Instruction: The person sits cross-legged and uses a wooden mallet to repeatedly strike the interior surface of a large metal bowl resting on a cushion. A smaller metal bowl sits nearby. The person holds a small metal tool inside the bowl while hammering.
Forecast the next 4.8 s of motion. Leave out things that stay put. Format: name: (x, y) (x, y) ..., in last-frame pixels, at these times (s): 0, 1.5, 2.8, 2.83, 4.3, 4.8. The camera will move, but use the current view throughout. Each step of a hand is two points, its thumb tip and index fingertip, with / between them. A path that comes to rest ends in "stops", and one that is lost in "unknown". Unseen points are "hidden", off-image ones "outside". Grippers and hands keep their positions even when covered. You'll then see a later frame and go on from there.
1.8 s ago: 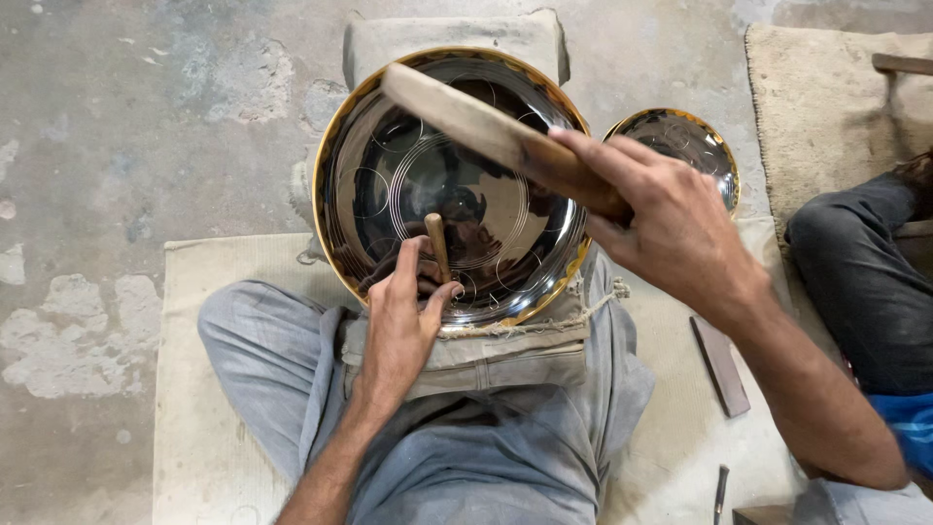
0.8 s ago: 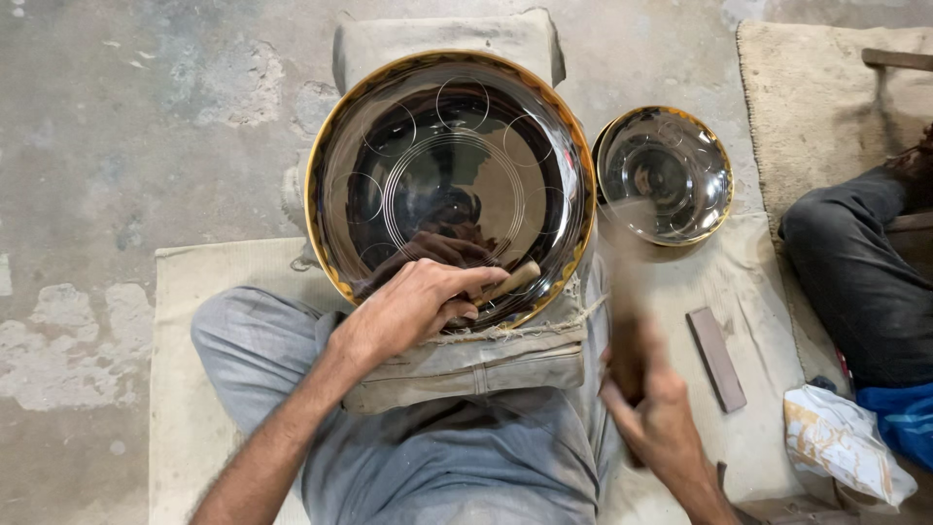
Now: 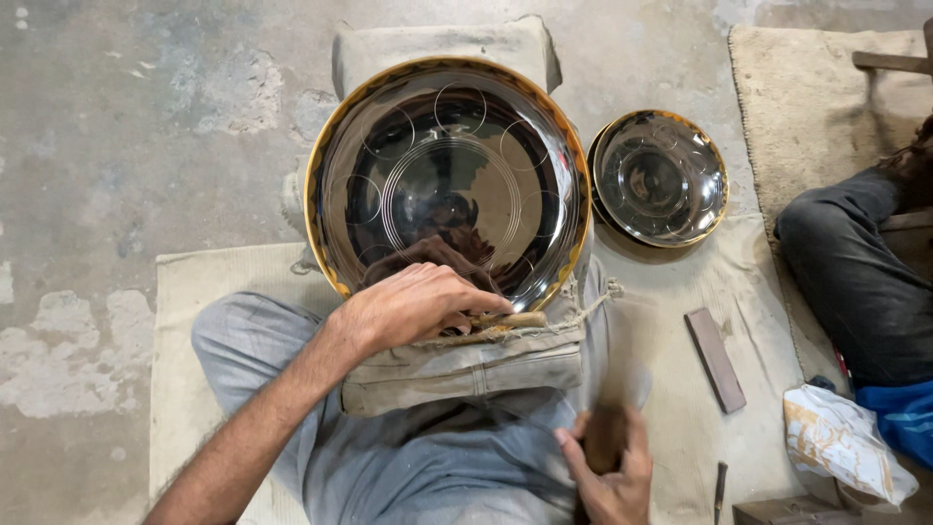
flat wooden mallet: (612, 405) (651, 319) (581, 227) (581, 229) (582, 203) (624, 277)
small metal chisel: (507, 321) (507, 298) (432, 257) (432, 258) (466, 256) (497, 272)
left hand: (467, 318)/(512, 300) (469, 312)/(513, 278) (455, 286)/(427, 242) (455, 286)/(426, 243) (467, 297)/(457, 245) (477, 306)/(494, 255)
right hand: (567, 435)/(606, 400) (619, 351)/(664, 301) (607, 270)/(583, 201) (606, 268)/(578, 203) (614, 265)/(599, 192) (621, 338)/(632, 254)

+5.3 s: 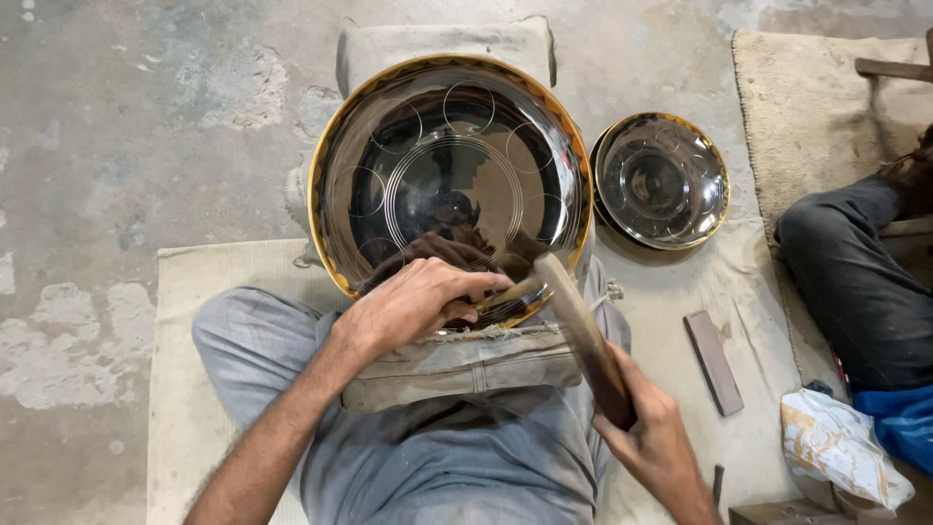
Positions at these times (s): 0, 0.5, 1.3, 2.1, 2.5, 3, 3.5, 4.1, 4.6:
flat wooden mallet: (595, 357) (597, 384) (622, 336) (605, 319) (629, 251) (590, 176) (569, 203) (565, 180) (602, 211)
small metal chisel: (504, 296) (510, 310) (499, 265) (507, 282) (490, 257) (453, 248) (437, 254) (456, 250) (477, 252)
left hand: (475, 316)/(509, 279) (469, 319)/(513, 295) (477, 295)/(498, 246) (474, 303)/(509, 264) (468, 290)/(478, 242) (463, 284)/(446, 237) (460, 281)/(431, 238) (468, 285)/(450, 238) (469, 290)/(470, 237)
right hand: (593, 417)/(609, 348) (566, 431)/(599, 381) (609, 397)/(646, 331) (617, 368)/(630, 309) (625, 312)/(635, 231) (619, 238)/(612, 158) (599, 232)/(575, 174) (613, 228)/(596, 159) (628, 267)/(629, 193)

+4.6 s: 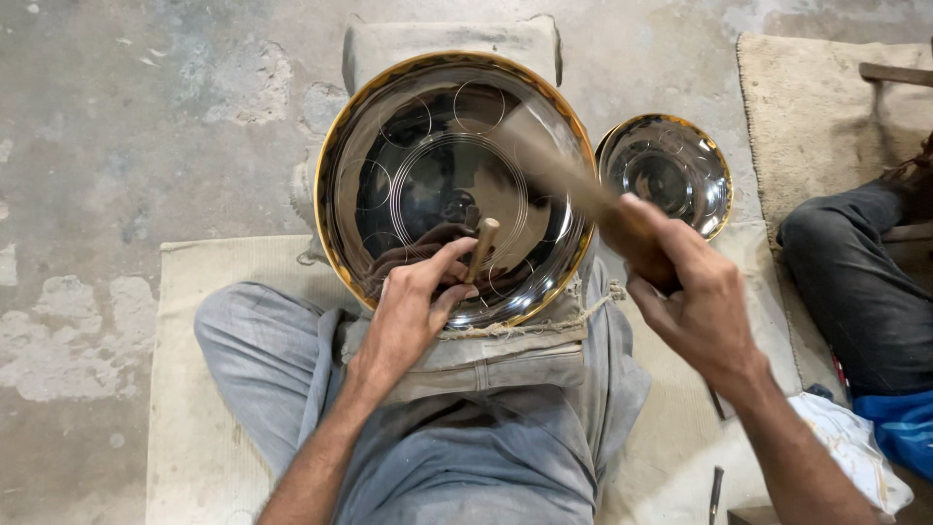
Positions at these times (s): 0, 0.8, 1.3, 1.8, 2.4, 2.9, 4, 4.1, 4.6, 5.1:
flat wooden mallet: (605, 211) (612, 284) (599, 329) (610, 332) (601, 335) (647, 332) (598, 225) (580, 188) (576, 209) (559, 174)
small metal chisel: (480, 251) (504, 270) (506, 283) (499, 263) (508, 275) (513, 289) (463, 247) (452, 244) (443, 249) (441, 251)
left hand: (471, 288)/(473, 235) (478, 300)/(503, 251) (481, 307)/(508, 263) (476, 295)/(497, 247) (476, 297)/(517, 259) (456, 309)/(518, 266) (459, 279)/(452, 231) (459, 278)/(444, 231) (458, 273)/(440, 231) (462, 276)/(435, 235)
right hand: (630, 268)/(633, 194) (616, 360)/(626, 285) (611, 388)/(618, 324) (605, 390)/(632, 321) (597, 385)/(624, 330) (606, 368)/(637, 334) (627, 264)/(585, 201) (610, 229)/(603, 156) (606, 240)/(570, 174) (604, 233)/(580, 152)

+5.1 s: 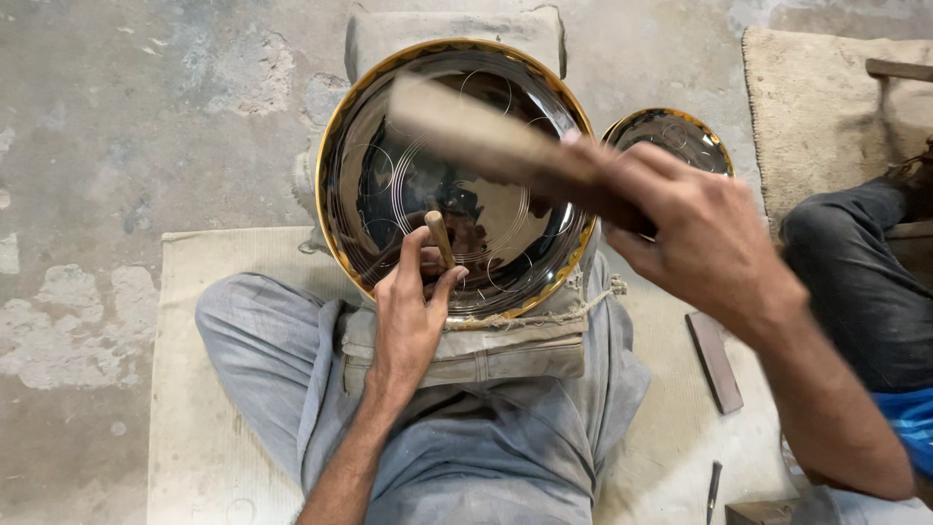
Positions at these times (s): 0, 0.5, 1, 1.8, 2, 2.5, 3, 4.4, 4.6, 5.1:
flat wooden mallet: (561, 168) (573, 180) (611, 194) (609, 283) (612, 284) (602, 325) (606, 316) (604, 278) (592, 242) (563, 166)
small metal chisel: (442, 244) (462, 239) (484, 241) (500, 262) (503, 265) (503, 278) (510, 265) (503, 254) (490, 241) (437, 242)
left hand: (463, 270)/(436, 228) (467, 270)/(456, 223) (473, 277)/(476, 224) (478, 291)/(499, 242) (474, 293)/(504, 246) (469, 298)/(506, 259) (481, 288)/(514, 248) (475, 275)/(501, 233) (470, 270)/(481, 223) (455, 270)/(435, 229)
right hand: (606, 227)/(583, 145) (607, 235)/(588, 182) (625, 265)/(634, 182) (625, 327)/(617, 255) (612, 343)/(627, 263) (616, 376)/(622, 306) (618, 368)/(628, 307) (624, 317)/(627, 262) (618, 305)/(617, 239) (602, 225)/(591, 144)

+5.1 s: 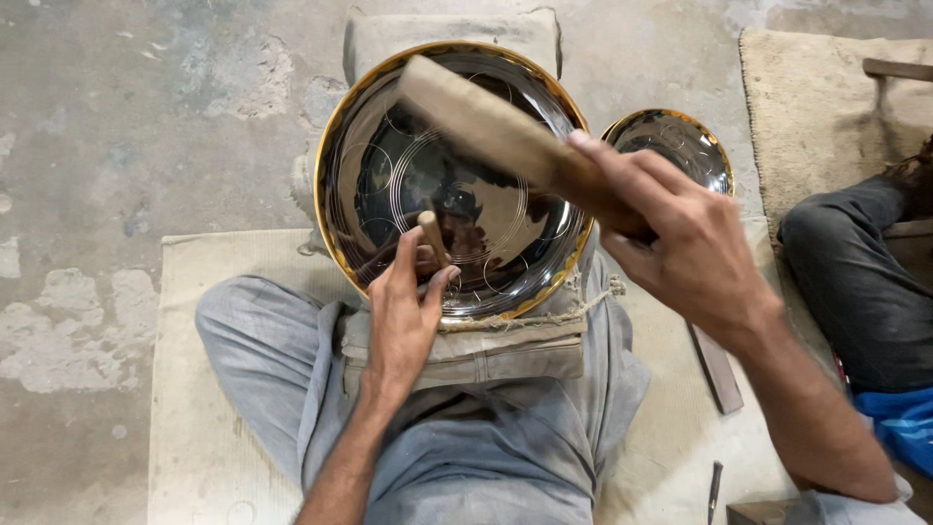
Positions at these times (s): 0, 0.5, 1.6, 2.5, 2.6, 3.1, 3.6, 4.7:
flat wooden mallet: (561, 168) (542, 175) (586, 201) (590, 193) (599, 225) (603, 235) (614, 253) (602, 281)
small metal chisel: (436, 244) (432, 248) (437, 244) (470, 239) (475, 240) (486, 243) (492, 247) (505, 258)
left hand: (454, 272)/(434, 231) (452, 270)/(430, 237) (459, 264)/(435, 229) (469, 273)/(463, 224) (472, 274)/(467, 223) (475, 280)/(483, 228) (476, 280)/(486, 233) (473, 278)/(511, 240)
right hand: (600, 226)/(589, 145) (593, 224)/(571, 147) (589, 207)/(532, 171) (618, 254)/(609, 179) (626, 250)/(599, 196) (630, 267)/(621, 211) (629, 288)/(635, 221) (619, 318)/(630, 264)

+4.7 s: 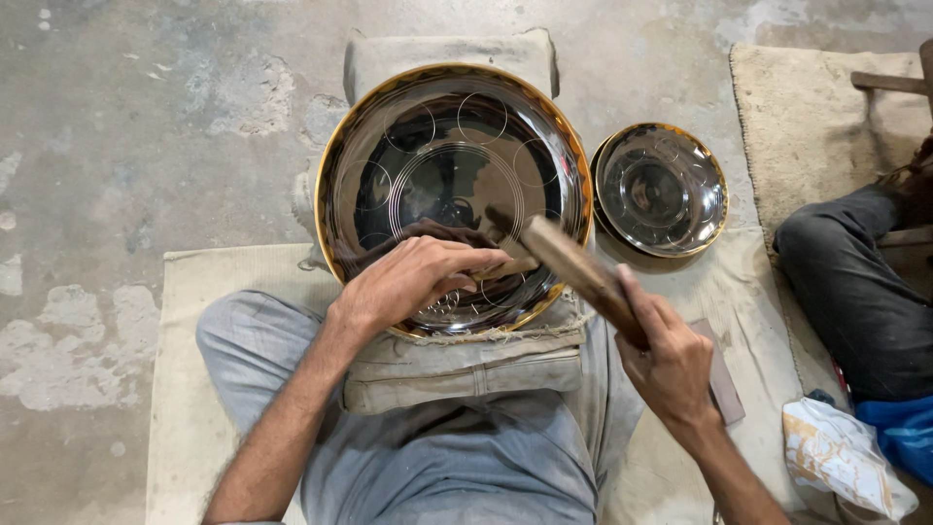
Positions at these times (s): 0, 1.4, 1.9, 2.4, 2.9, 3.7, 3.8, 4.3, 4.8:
flat wooden mallet: (601, 292) (530, 189) (606, 213) (525, 209) (545, 179) (590, 214) (598, 236) (642, 275) (593, 376)
small metal chisel: (504, 270) (419, 255) (420, 253) (421, 255) (435, 244) (457, 239) (461, 243) (477, 235) (510, 283)
left hand: (473, 290)/(510, 252) (449, 273)/(425, 254) (449, 267)/(422, 250) (451, 269)/(426, 249) (458, 267)/(436, 235) (465, 272)/(453, 227) (466, 272)/(454, 227) (468, 274)/(479, 223) (465, 291)/(515, 265)
right hand: (619, 329)/(628, 274) (568, 208)/(536, 149) (598, 225)/(550, 187) (552, 214)/(509, 171) (585, 208)/(559, 140) (616, 264)/(597, 211) (615, 260)/(596, 212) (622, 328)/(654, 283) (557, 413)/(598, 365)

